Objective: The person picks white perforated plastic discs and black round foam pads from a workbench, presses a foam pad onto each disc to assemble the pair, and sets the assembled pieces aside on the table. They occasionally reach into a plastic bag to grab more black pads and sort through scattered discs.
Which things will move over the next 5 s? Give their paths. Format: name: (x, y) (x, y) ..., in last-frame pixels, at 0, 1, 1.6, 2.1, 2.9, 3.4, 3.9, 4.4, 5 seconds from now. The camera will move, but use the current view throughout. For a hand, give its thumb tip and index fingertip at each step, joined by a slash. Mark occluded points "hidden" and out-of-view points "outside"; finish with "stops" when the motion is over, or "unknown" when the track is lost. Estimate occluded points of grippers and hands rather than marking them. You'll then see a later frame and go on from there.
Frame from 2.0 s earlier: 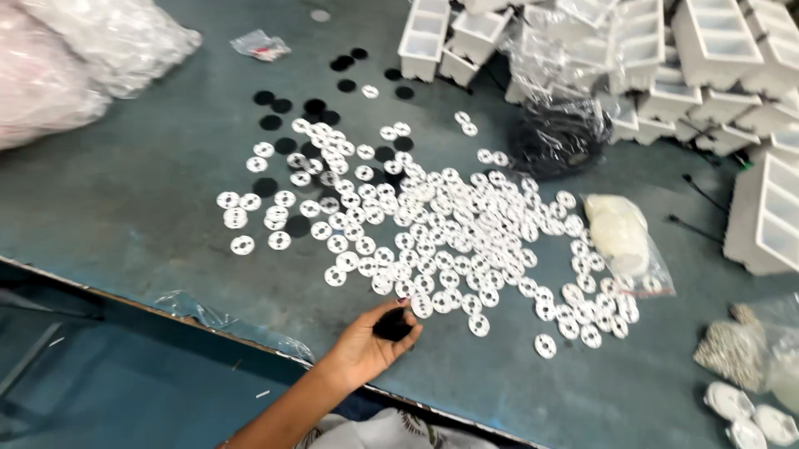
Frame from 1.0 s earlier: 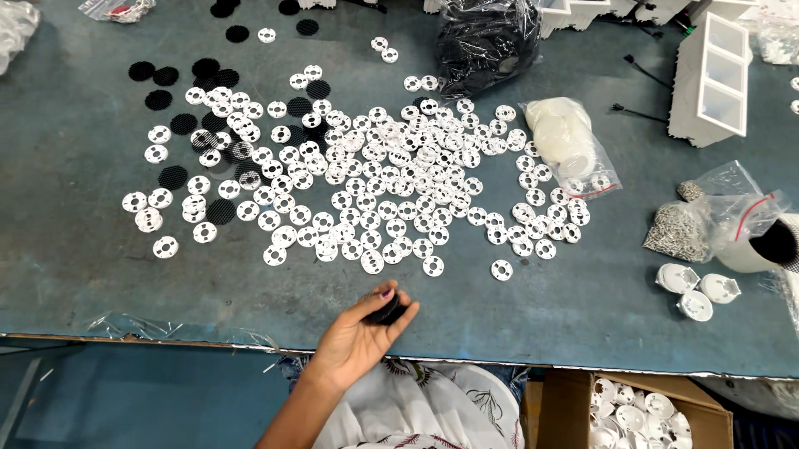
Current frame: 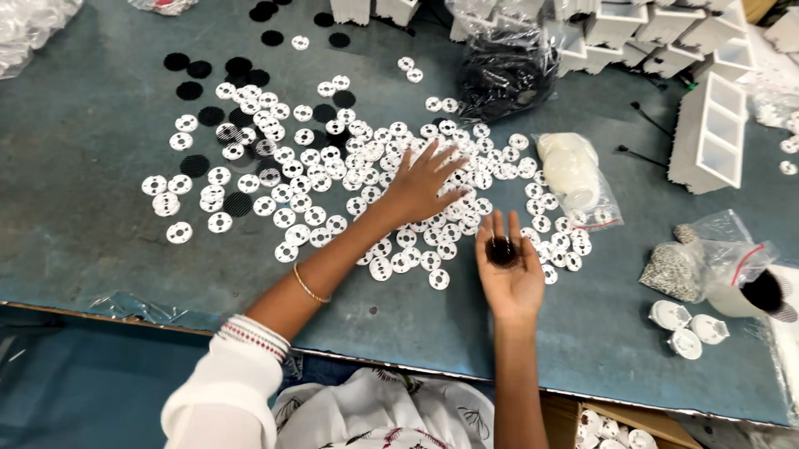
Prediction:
stack of black mesh pads: (502, 251) (524, 293) (524, 295) (525, 295) (527, 296) (525, 298) (526, 298) (525, 291) (490, 275)
left hand: (462, 193)/(464, 159) (429, 151)/(427, 134) (447, 164)/(427, 166) (454, 180)/(452, 164) (451, 105)/(457, 97) (441, 124)/(444, 103) (457, 107)/(427, 118) (509, 176)/(488, 185) (513, 268)/(500, 239)
right hand: (526, 239)/(513, 214) (554, 279)/(532, 256) (555, 280)/(533, 259) (554, 281)/(533, 260) (556, 282)/(535, 261) (554, 281)/(535, 262) (555, 282)/(537, 263) (555, 277)/(535, 253) (511, 246)/(493, 222)

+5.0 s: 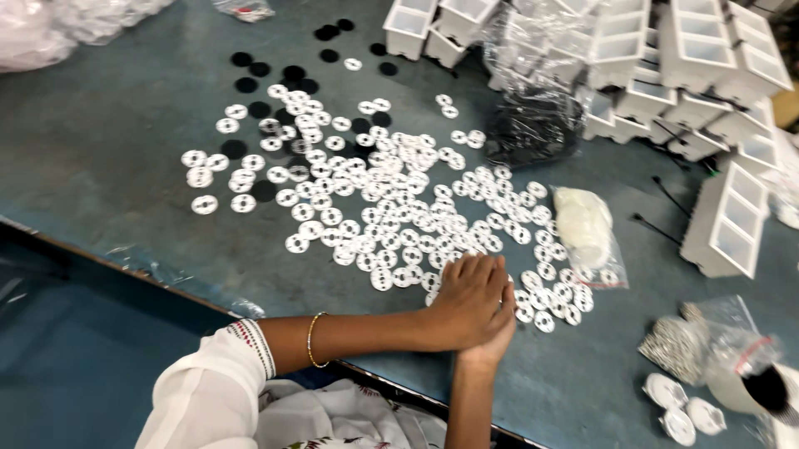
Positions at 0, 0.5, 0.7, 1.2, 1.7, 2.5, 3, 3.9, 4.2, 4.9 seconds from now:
stack of black mesh pads: (484, 313) (459, 293) (458, 296) (463, 297) (462, 296) (471, 304) (468, 302) stops
black round mesh pad: (260, 69) (260, 69) (260, 69) (260, 69) (260, 69) (260, 69) (259, 71) (286, 76) hidden hidden
left hand: (508, 308)/(500, 277) (298, 107)/(301, 86) (267, 114)/(279, 91) (274, 112)/(267, 96) (262, 98)/(238, 87) (271, 65)/(252, 53) (275, 63)/(270, 59) (306, 75)/(293, 67) (321, 98)/(310, 78) (319, 82)/(300, 70)
right hand: (510, 288)/(497, 261) (474, 280)/(466, 279) (473, 280)/(465, 279) (476, 280)/(469, 281) (476, 279)/(468, 281) (484, 286)/(474, 286) (481, 284)/(472, 286) stops

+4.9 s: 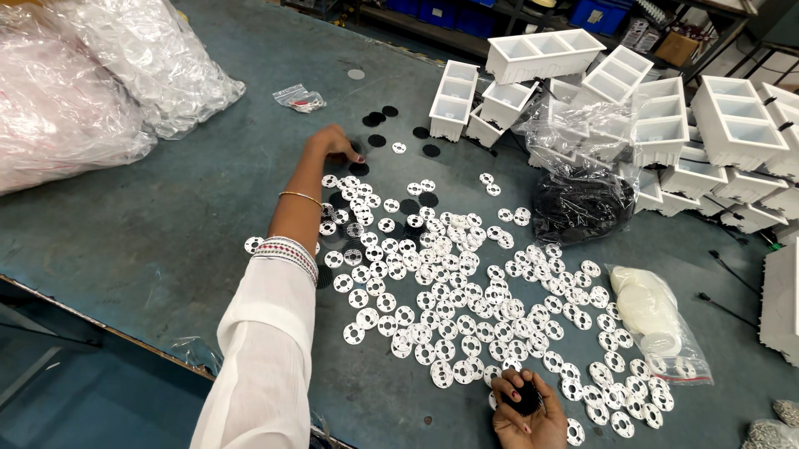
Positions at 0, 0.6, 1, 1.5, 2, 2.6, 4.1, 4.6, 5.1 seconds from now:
stack of black mesh pads: (524, 398) (522, 397) (521, 396) (519, 397) (502, 335) (549, 331) (617, 197) hidden hidden
black round mesh pad: (355, 150) (372, 147) (378, 165) (370, 157) (507, 279) hidden hidden hidden hidden
left hand: (368, 166)/(349, 155) (382, 167)/(378, 160) (379, 188)/(369, 172) (383, 178)/(375, 160) (501, 308)/(507, 279) (536, 350)/(551, 300) (591, 217)/(612, 212) (627, 136)/(644, 117) (372, 226)/(366, 206)
right hand: (538, 378)/(529, 378) (535, 378)/(527, 380) (533, 377)/(526, 381) (533, 381)/(525, 383) (545, 322)/(508, 309) (569, 307)/(539, 288) (640, 137)/(607, 159) (626, 352)/(601, 313) unknown

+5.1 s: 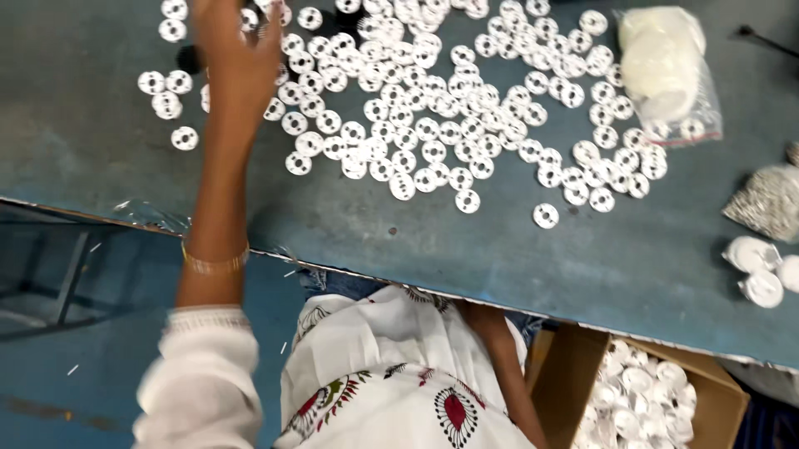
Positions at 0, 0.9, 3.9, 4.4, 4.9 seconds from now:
black round mesh pad: (190, 59) (224, 91) hidden hidden hidden
left hand: (280, 13)/outside (268, 105)/(240, 83) unknown

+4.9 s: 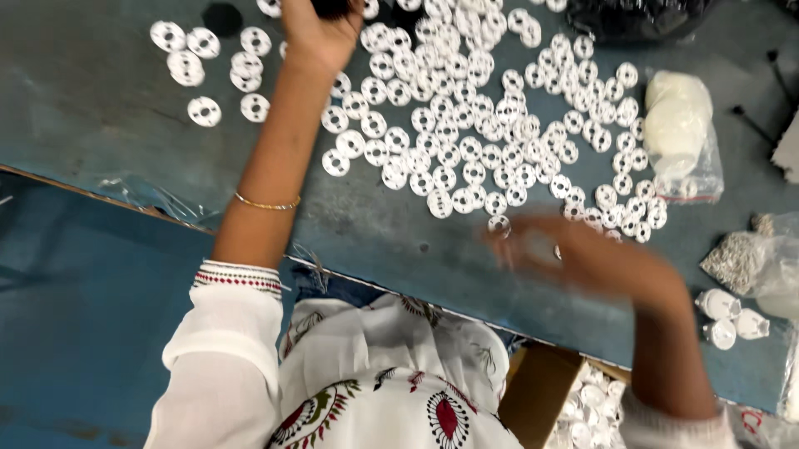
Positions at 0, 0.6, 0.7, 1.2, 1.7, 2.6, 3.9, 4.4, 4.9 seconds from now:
stack of black mesh pads: (331, 6) hidden hidden hidden hidden (369, 6) (356, 14) (352, 15) (377, 23)
black round mesh pad: outside outside outside outside outside outside (406, 7) (405, 10) outside
left hand: outside (405, 58)/(402, 40) (406, 68)/(407, 61) (418, 50)/(403, 22) (427, 64)/(403, 21) outside outside outside outside
right hand: (513, 270)/(497, 253) (447, 51)/(447, 10) (462, 51)/(471, 16) (463, 32)/outside outside outside (400, 40)/(410, 14) (393, 42)/(401, 26) (380, 3)/outside

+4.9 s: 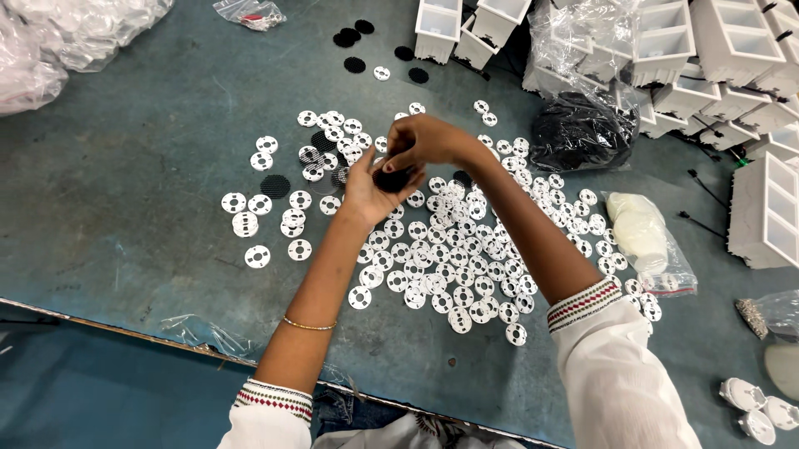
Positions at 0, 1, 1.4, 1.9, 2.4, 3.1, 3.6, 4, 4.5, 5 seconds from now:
stack of black mesh pads: (391, 178) (395, 182) (378, 174) (393, 176) (395, 181) (395, 174) (404, 173) (415, 175) stops
black round mesh pad: (418, 75) (418, 75) (418, 75) (419, 75) (418, 81) (416, 91) hidden hidden hidden hidden
black round mesh pad: (404, 54) (404, 54) (404, 54) (404, 54) (398, 56) (415, 90) hidden hidden hidden hidden
left hand: (373, 147)/(405, 153) (380, 152)/(402, 157) (370, 149)/(380, 152) (386, 153)/(396, 159) (387, 156)/(397, 163) (381, 149)/(401, 150) (394, 148)/(409, 152) (409, 150)/(423, 157) stops
right hand: (395, 166)/(396, 154) (419, 177)/(413, 144) (405, 111)/(405, 98) (405, 81)/(423, 59) (379, 51)/(391, 21) (411, 88)/(411, 80) (344, 136)/(323, 123) (349, 147)/(337, 122) (334, 161)/(323, 146) (310, 174)/(295, 163)

